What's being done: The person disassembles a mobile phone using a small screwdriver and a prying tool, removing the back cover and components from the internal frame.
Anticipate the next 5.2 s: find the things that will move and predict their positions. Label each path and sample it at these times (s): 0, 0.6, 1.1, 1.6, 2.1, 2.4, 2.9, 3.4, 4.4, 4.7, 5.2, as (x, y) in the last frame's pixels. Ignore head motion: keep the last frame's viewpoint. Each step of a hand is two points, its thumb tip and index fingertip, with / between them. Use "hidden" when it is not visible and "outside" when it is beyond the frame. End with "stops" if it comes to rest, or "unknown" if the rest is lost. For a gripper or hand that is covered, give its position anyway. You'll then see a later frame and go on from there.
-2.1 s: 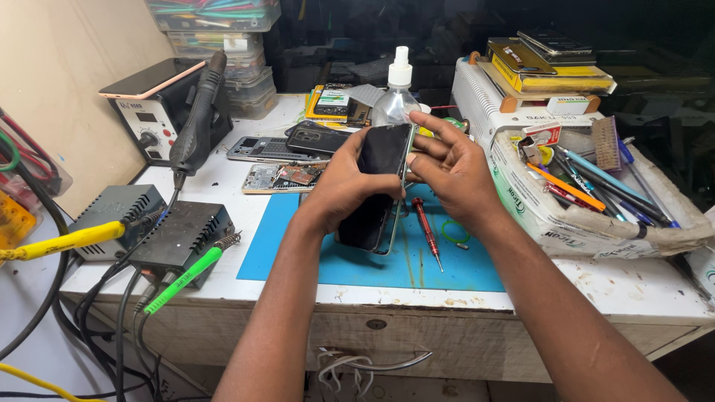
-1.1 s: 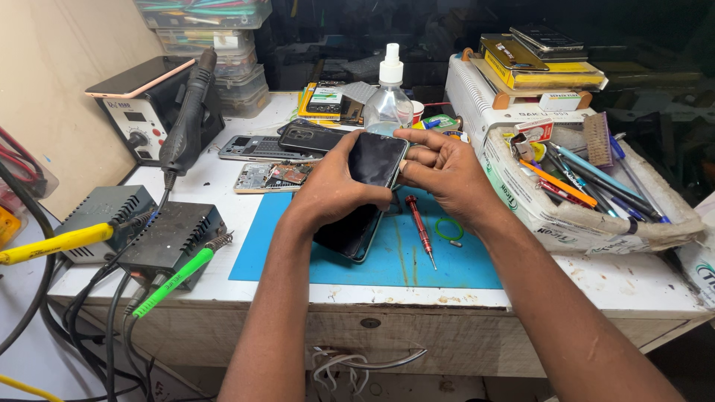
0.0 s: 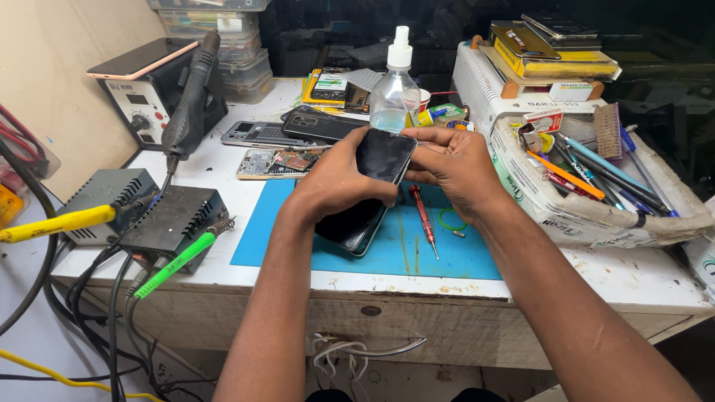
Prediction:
smartphone with black screen and orange-tabbed battery: (368, 191) (335, 140) (334, 121) (331, 123) (344, 128) (337, 143) (340, 231) (340, 230) (350, 235) (347, 239) (343, 248)
pale green phone back frame: (387, 199) (350, 134) (351, 117) (350, 117) (363, 124) (362, 143) (366, 236) (367, 236) (374, 243) (372, 247) (366, 255)
copper and black prying knife: hidden hidden hidden (478, 166) (479, 185) (479, 156) (452, 171) (526, 139) (452, 180) (451, 185) (428, 203)
left hand: (388, 201)/(374, 136) (345, 128)/(337, 105) (346, 109)/(329, 82) (348, 111)/(327, 78) (359, 117)/(344, 80) (360, 128)/(344, 95) (367, 230)/(336, 162) (366, 228)/(332, 162) (378, 239)/(333, 165) (377, 244)/(330, 170) (370, 261)/(326, 176)
right hand: (404, 148)/(402, 134) (483, 101)/(479, 96) (447, 99)/(445, 89) (513, 99)/(511, 89) (467, 172)/(481, 162) (463, 129)/(474, 131) (440, 182)/(447, 176) (493, 150)/(515, 151) (425, 195)/(440, 184) (422, 198)/(431, 188) (403, 212)/(414, 209)

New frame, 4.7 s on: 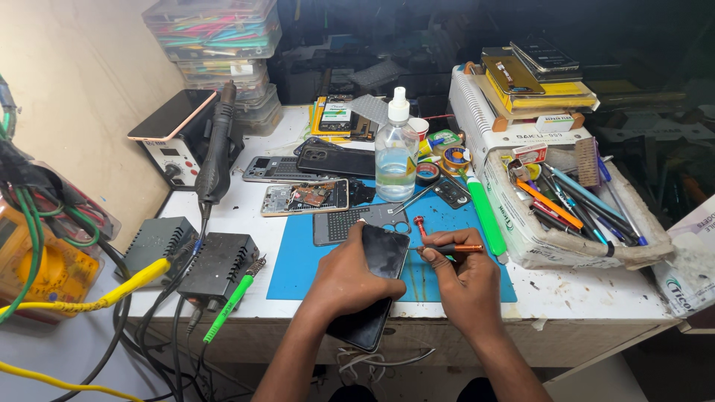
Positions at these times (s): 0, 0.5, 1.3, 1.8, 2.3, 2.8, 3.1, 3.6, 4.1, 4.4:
smartphone with black screen and orange-tabbed battery: (371, 286) (368, 292) (364, 293) (361, 300) (362, 294) (374, 299) (381, 295) (372, 261) (359, 257) (348, 256)
pale green phone back frame: (391, 291) (387, 297) (385, 301) (383, 306) (382, 300) (394, 308) (398, 304) (386, 260) (373, 257) (359, 254)
copper and black prying knife: (450, 248) (434, 262) (460, 247) (427, 243) (421, 231) (415, 217) (411, 206) (413, 201) (396, 200) (374, 192)
left hand: (396, 292)/(351, 224) (391, 305)/(349, 229) (390, 302)/(351, 228) (384, 307)/(359, 229) (380, 310)/(359, 220) (385, 320)/(390, 231) (389, 310)/(397, 225) (372, 257)/(382, 201) (356, 249)/(378, 211) (344, 221)/(375, 223)
right hand: (428, 251)/(435, 243) (414, 262)/(423, 260) (445, 243)/(451, 240) (408, 246)/(394, 246) (410, 245)/(395, 247) (409, 233)/(418, 246) (403, 219)/(418, 237) (382, 216)/(382, 192) (365, 216)/(367, 184) (346, 207)/(353, 188)

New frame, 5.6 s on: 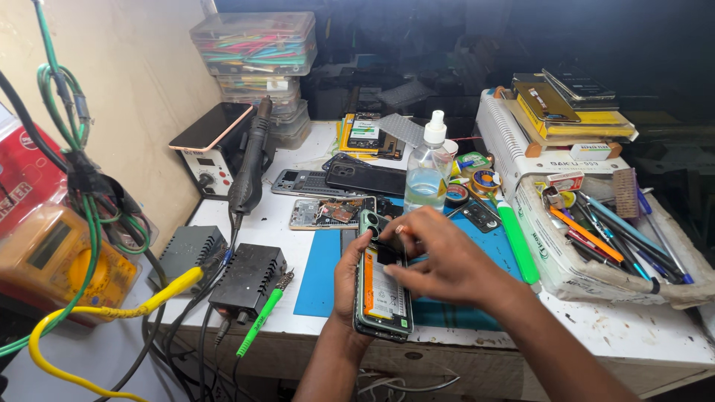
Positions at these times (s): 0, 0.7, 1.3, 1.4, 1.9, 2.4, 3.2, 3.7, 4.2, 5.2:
smartphone with black screen and orange-tabbed battery: (382, 277) (386, 279) (391, 276) (385, 273) (376, 269) (372, 278) (374, 280) (374, 281) (384, 280) (409, 236)
pale green phone back frame: (384, 275) (389, 277) (393, 272) (388, 268) (381, 259) (426, 244) (489, 240) (478, 250) stops
copper and black prying knife: hidden (415, 231) (434, 227) (447, 237) (435, 301) (513, 283) (576, 290) (565, 277) (490, 238) hidden
left hand: (366, 231)/(399, 227) (372, 230)/(413, 238) (377, 232)/(417, 238) (362, 225)/(414, 239) (344, 228)/(391, 234) (339, 229)/(373, 211) (337, 234)/(363, 217) (337, 234)/(373, 223) (348, 232)/(407, 233) (369, 182)/(435, 193)
right hand: (391, 272)/(389, 238) (393, 258)/(415, 248) (402, 255)/(426, 240) (409, 256)/(436, 245) (398, 330)/(409, 311) (471, 278)/(498, 292) (532, 277)/(559, 290) (524, 274)/(551, 294) (498, 256)/(492, 230) (444, 192)/(444, 185)

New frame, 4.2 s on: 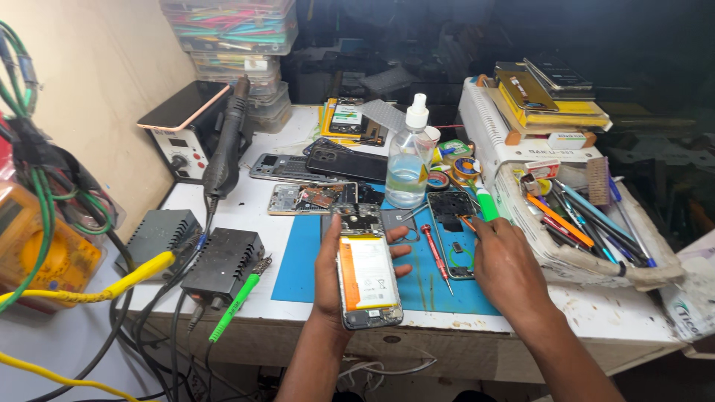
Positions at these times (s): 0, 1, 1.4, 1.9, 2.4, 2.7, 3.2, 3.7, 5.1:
smartphone with black screen and orange-tabbed battery: (365, 266) (392, 222) (396, 232) stops
left hand: (330, 217)/(390, 220) (353, 167)/(419, 180) (363, 175)/(422, 192) (362, 179)/(423, 202) (360, 182)/(422, 199) (365, 183)/(420, 205) (365, 183)/(421, 203) (367, 187)/(420, 213) (397, 215)/(409, 213)
right hand: (479, 244)/(474, 219) (428, 179)/(428, 171) (422, 190)/(422, 174) (419, 209)/(418, 201) (417, 221)/(413, 209) (414, 216)/(415, 212) (411, 223)/(409, 213) stops

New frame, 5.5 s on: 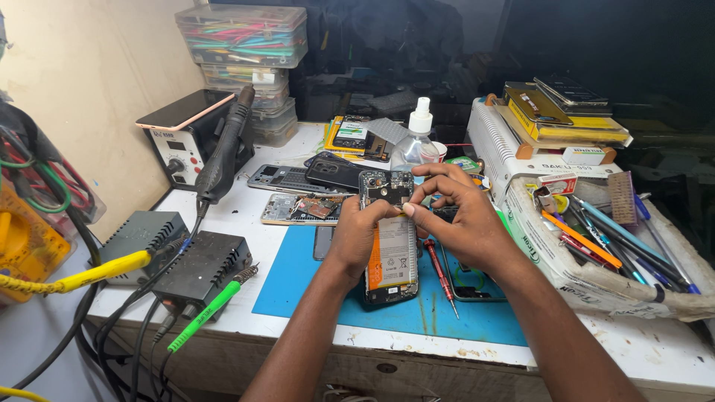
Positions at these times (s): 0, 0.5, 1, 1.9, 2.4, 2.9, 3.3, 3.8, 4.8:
left hand: (391, 210)/(406, 209) (389, 209)/(415, 205) (368, 177)/(411, 191) (369, 173)/(416, 193) (384, 175)/(407, 170) (381, 176)/(405, 170) (381, 175)/(404, 170) (358, 171)/(401, 171) (342, 159)/(405, 166)
right hand: (410, 215)/(416, 208) (420, 200)/(417, 192) (416, 206)/(416, 198) (412, 209)/(413, 203) (412, 209)/(415, 199) (409, 209)/(411, 199) (410, 209)/(409, 200) (411, 211)/(419, 204) (416, 204)/(420, 202)

